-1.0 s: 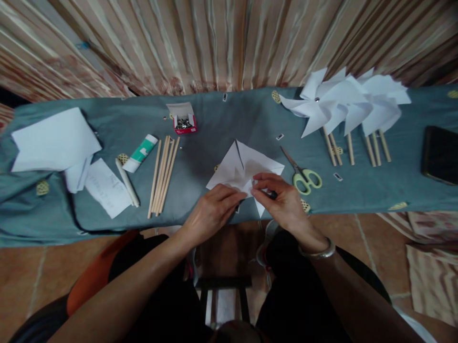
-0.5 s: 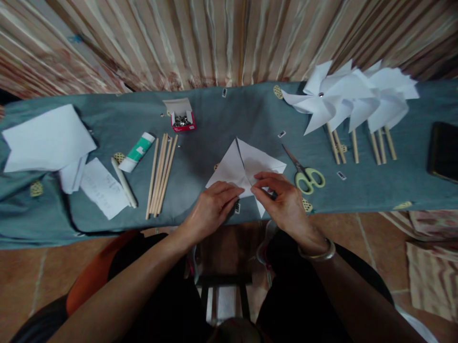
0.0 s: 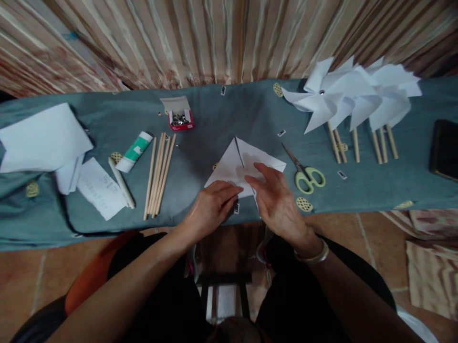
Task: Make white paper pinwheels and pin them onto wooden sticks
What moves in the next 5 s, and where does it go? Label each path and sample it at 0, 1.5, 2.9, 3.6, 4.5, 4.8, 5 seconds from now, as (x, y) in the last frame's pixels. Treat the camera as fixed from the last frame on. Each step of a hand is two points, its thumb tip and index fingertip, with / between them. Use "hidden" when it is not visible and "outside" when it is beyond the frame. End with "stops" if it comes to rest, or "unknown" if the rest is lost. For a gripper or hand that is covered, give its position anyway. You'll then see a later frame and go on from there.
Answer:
left hand: (236, 197)/(244, 191) (224, 190)/(236, 181) (240, 210)/(251, 199) (239, 205)/(245, 197) stops
right hand: (259, 190)/(241, 179) (274, 188)/(262, 165) (250, 188)/(252, 189) (249, 188)/(249, 188) (256, 192)/(236, 180) (252, 194)/(232, 180) (251, 193)/(230, 178)

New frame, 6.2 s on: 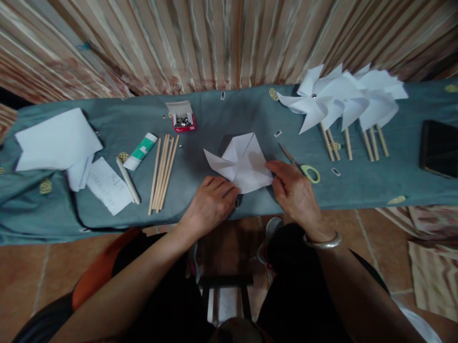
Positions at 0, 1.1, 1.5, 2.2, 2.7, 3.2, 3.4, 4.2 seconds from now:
white paper pinwheel: (239, 168) (244, 176) stops
right hand: (275, 178)/(261, 165) (253, 188)/(252, 189) (249, 184)/(249, 184) (253, 178)/(249, 174) (257, 182)/(248, 177) (257, 187)/(242, 178) (257, 187)/(240, 176) (253, 190)/(238, 176)

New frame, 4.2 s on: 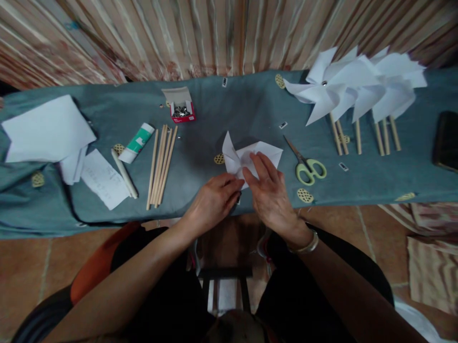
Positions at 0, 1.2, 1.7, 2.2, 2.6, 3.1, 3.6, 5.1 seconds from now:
white paper pinwheel: (245, 167) (241, 160) (242, 158) (241, 161) (242, 162) (239, 161) (238, 161) (235, 159)
left hand: (238, 192)/(245, 184) (231, 178)/(239, 171) (241, 188)/(242, 187) (225, 187)/(229, 185) (237, 194)/(245, 181) (235, 194)/(245, 186) (236, 190)/(242, 182) (233, 184)/(240, 178)
right hand: (255, 185)/(239, 170) (277, 169)/(268, 149) (282, 173)/(268, 154) (265, 189)/(256, 173) (256, 184)/(253, 185) (246, 178)/(248, 158) (250, 177)/(243, 173) (251, 175)/(236, 164)

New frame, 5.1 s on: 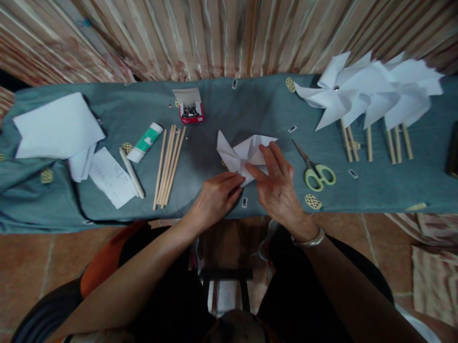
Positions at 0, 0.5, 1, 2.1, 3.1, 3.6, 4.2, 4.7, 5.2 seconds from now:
left hand: (241, 187)/(247, 181) (241, 187)/(247, 181) (242, 185)/(243, 180) (243, 182)/(247, 173) (247, 184)/(247, 172) (245, 184)/(247, 171) (245, 184)/(248, 171) (246, 184)/(248, 170) (218, 161)/(219, 150)
right hand: (259, 179)/(244, 167) (253, 177)/(241, 166) (253, 176)/(239, 167) (256, 173)/(240, 163) (254, 173)/(241, 162) (259, 176)/(243, 161) (256, 177)/(240, 163) (251, 180)/(240, 164) (250, 174)/(241, 169)

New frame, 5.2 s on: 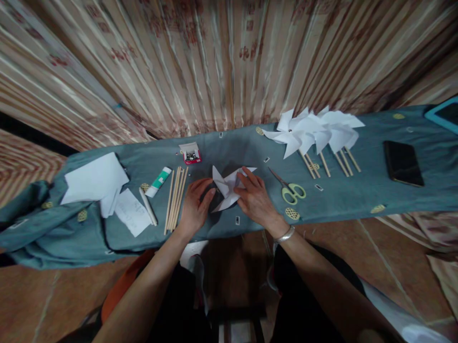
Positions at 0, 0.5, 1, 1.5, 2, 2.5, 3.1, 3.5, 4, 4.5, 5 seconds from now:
white paper pinwheel: (230, 188) (230, 188) (229, 191) (229, 196) (223, 198) (209, 192) (110, 177) (106, 177) (131, 177) (169, 174) (195, 174)
metal thumbtack: hidden hidden hidden hidden hidden hidden hidden hidden hidden (203, 182) (205, 195)
left hand: (214, 189)/(215, 181) (222, 192)/(221, 188) (230, 195)/(229, 188) (233, 202)/(228, 193) (226, 204)/(223, 195) (210, 198)/(205, 188) (120, 181)/(108, 168) (115, 181)/(109, 170) (136, 184)/(133, 176) (171, 180)/(168, 173) (200, 180)/(197, 174)
right hand: (241, 197)/(233, 194) (241, 196)/(232, 193) (243, 201)/(230, 193) (241, 217)/(230, 200) (235, 218)/(225, 204) (240, 193)/(232, 182) (204, 183)/(197, 181) (186, 176)/(189, 179) (203, 187)/(201, 190) (206, 186)/(207, 182) (211, 198)/(205, 198)

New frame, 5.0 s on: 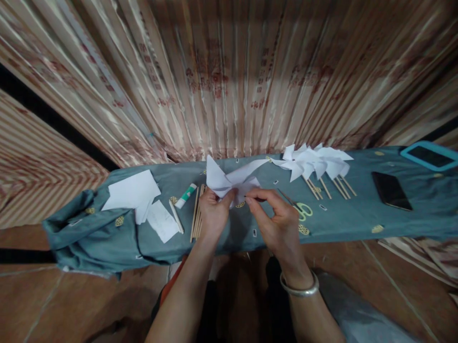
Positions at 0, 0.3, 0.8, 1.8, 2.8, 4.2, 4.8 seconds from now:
white paper pinwheel: (233, 185) (236, 188) (237, 190) (239, 190) (239, 191) (237, 196) (236, 199)
left hand: (236, 189)/(233, 185) (240, 192)/(237, 187) (242, 194)/(239, 189) (242, 197)/(239, 189) (242, 197)/(240, 190) (241, 202)/(238, 197) (242, 205)/(238, 201)
right hand: (250, 199)/(246, 199) (248, 198)/(246, 195) (248, 198)/(247, 199) (248, 200)/(248, 199) (247, 199)/(248, 199) (243, 200)/(252, 191) (242, 204)/(259, 179)

